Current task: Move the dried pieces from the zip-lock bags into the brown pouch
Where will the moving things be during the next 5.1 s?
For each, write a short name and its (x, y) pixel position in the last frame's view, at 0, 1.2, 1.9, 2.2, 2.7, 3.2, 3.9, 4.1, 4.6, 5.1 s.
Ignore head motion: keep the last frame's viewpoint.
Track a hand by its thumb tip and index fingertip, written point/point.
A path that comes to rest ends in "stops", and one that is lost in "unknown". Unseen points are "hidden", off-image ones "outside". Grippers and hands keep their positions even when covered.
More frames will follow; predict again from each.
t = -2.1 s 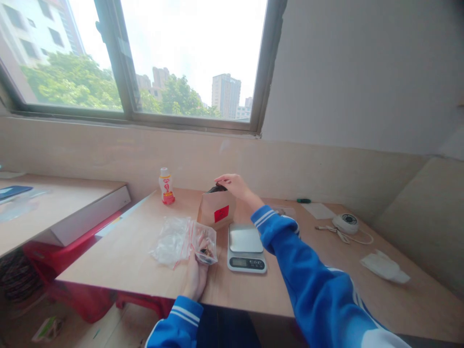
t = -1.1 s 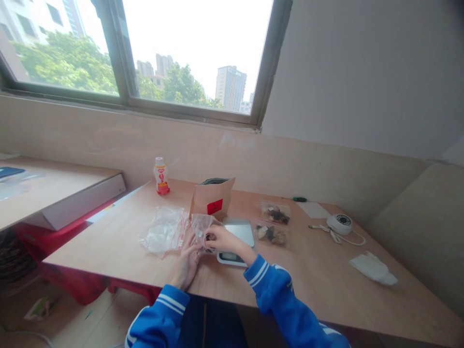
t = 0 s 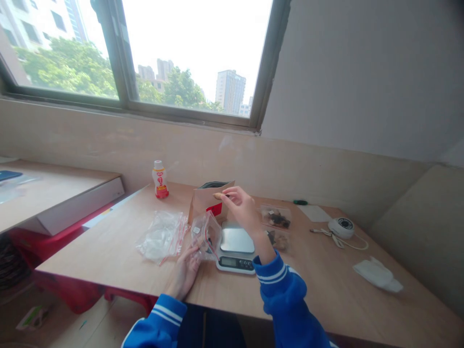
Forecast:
clear zip-lock bag: (207, 235) (203, 240) (205, 239) (205, 238) (205, 239) (204, 236) (217, 253) (196, 245) (167, 235) (167, 235)
brown dried slice: hidden hidden (226, 176) (217, 182) (216, 185) hidden hidden hidden hidden hidden
left hand: (199, 250)/(199, 237) (199, 249)/(196, 235) (200, 252)/(197, 241) (199, 251)/(197, 240) (200, 251)/(198, 240) (200, 250)/(198, 237) (208, 245)/(207, 239) (190, 233)/(186, 232) (165, 221)/(163, 210) (167, 227)/(174, 227)
right hand: (220, 195)/(223, 195) (211, 245)/(210, 243) (227, 180)/(229, 179) (224, 186)/(215, 183) (219, 195)/(215, 183) (207, 237)/(214, 225) (222, 245)/(221, 242) (217, 259)/(214, 260) (273, 256)/(267, 256) (272, 250)/(277, 237)

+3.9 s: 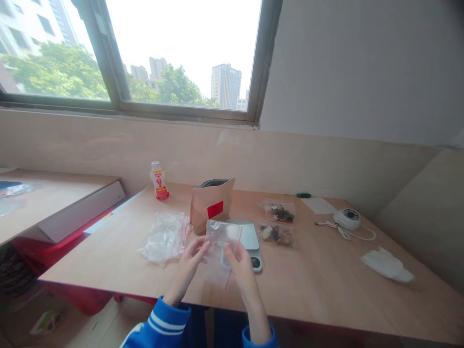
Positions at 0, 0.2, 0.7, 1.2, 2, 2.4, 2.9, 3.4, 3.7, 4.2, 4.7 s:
clear zip-lock bag: (220, 251) (199, 245) (169, 236) (169, 236) hidden hidden hidden hidden hidden hidden hidden
clear zip-lock bag: (277, 235) (277, 235) (277, 235) (275, 234) (275, 236) (216, 251) (200, 251) (207, 262) (204, 255) (208, 258) (241, 254)
left hand: (210, 245)/(210, 238) (191, 234)/(187, 233) (165, 223)/(163, 212) (168, 229)/(176, 227) (219, 253)/(221, 239) (213, 250)/(207, 254) (205, 249)/(199, 259) (210, 252)/(207, 265) (212, 259)/(208, 273) (215, 262)/(214, 279) (209, 260)/(217, 283)
right hand: (225, 245)/(224, 241) (220, 259)/(217, 259) (278, 252)/(272, 252) (276, 245)/(282, 232) (285, 241)/(281, 239) (238, 243)/(240, 239) (201, 260)/(200, 258) (211, 253)/(208, 260) (224, 249)/(221, 253) (214, 263)/(212, 270) (265, 244)/(263, 245)

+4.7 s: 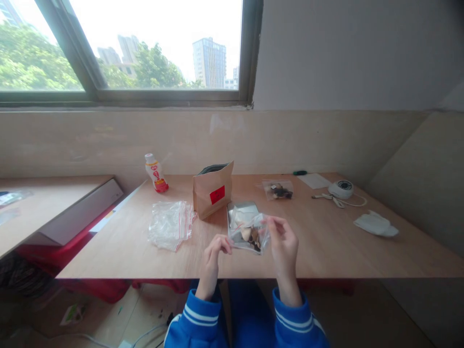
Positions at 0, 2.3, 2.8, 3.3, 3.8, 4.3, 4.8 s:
clear zip-lock bag: (248, 230) hidden (213, 226) (212, 226) (211, 225) (213, 220) (214, 222)
thin dark and tan dried pieces: hidden (224, 168) (213, 162) hidden hidden hidden hidden
right hand: (270, 219)/(268, 220) (223, 169)/(230, 166) (212, 163)/(219, 162) (220, 167)/(218, 164) (216, 220)/(212, 224) (209, 225)/(207, 222) (215, 224)/(213, 226)

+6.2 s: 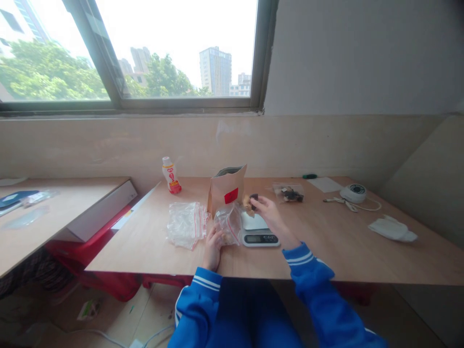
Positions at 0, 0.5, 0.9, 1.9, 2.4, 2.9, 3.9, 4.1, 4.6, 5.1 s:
clear zip-lock bag: (229, 225) (230, 225) (231, 227) (228, 224) (226, 223) (227, 222) (228, 240) (225, 235) (227, 229) (200, 218)
dark and tan dried chunks: (249, 203) (231, 166) (229, 175) hidden hidden hidden hidden hidden hidden hidden
left hand: (224, 230)/(223, 221) (225, 231)/(224, 223) (225, 232)/(224, 223) (220, 228)/(223, 220) (218, 229)/(220, 221) (220, 230)/(220, 222) (214, 228)/(209, 231) (209, 226)/(203, 229) (219, 235)/(216, 236) unknown
right hand: (250, 198)/(250, 198) (229, 166)/(228, 166) (233, 174)/(228, 177) unknown

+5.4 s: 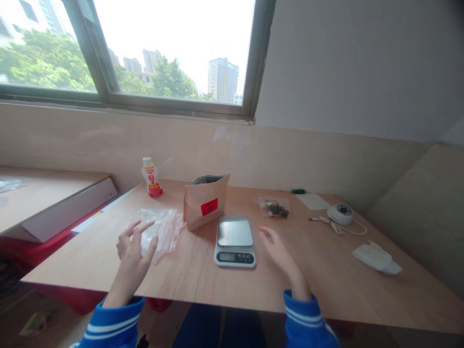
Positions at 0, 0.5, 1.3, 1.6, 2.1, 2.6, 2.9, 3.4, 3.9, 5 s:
clear zip-lock bag: (274, 209) (273, 205) (178, 268) (192, 257) (201, 261) (199, 261) (199, 261) (196, 261) (196, 263) (194, 233)
left hand: (156, 236)/(153, 224) (187, 283)/(195, 279) unknown
right hand: (261, 231)/(257, 227) (270, 211)/(268, 208) (195, 275)/(180, 269) (212, 275)/(199, 274) (210, 261)/(208, 263) (208, 265)/(207, 268) (207, 264)/(206, 270) (206, 262)/(204, 268) (218, 252)/(214, 254) (201, 236)/(195, 231)

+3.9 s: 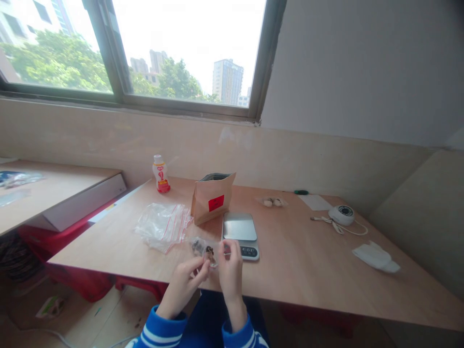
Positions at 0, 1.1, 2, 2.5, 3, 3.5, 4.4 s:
clear zip-lock bag: (205, 252) (201, 226) (204, 227) (203, 228) (204, 227) (206, 234) (204, 233)
dark brown dried pieces: hidden hidden (212, 215) (220, 173) hidden hidden hidden
left hand: (213, 262)/(209, 278) (195, 227)/(202, 221) (200, 235)/(199, 226) (199, 237)/(199, 230) (202, 236)/(199, 226) (202, 235)/(200, 227) (197, 233)/(202, 225)
right hand: (225, 243)/(222, 245) (209, 228)/(204, 224) (211, 218)/(210, 220) (224, 173)/(219, 176) (229, 203)/(218, 205) (208, 226)/(209, 234) (213, 217)/(208, 216)

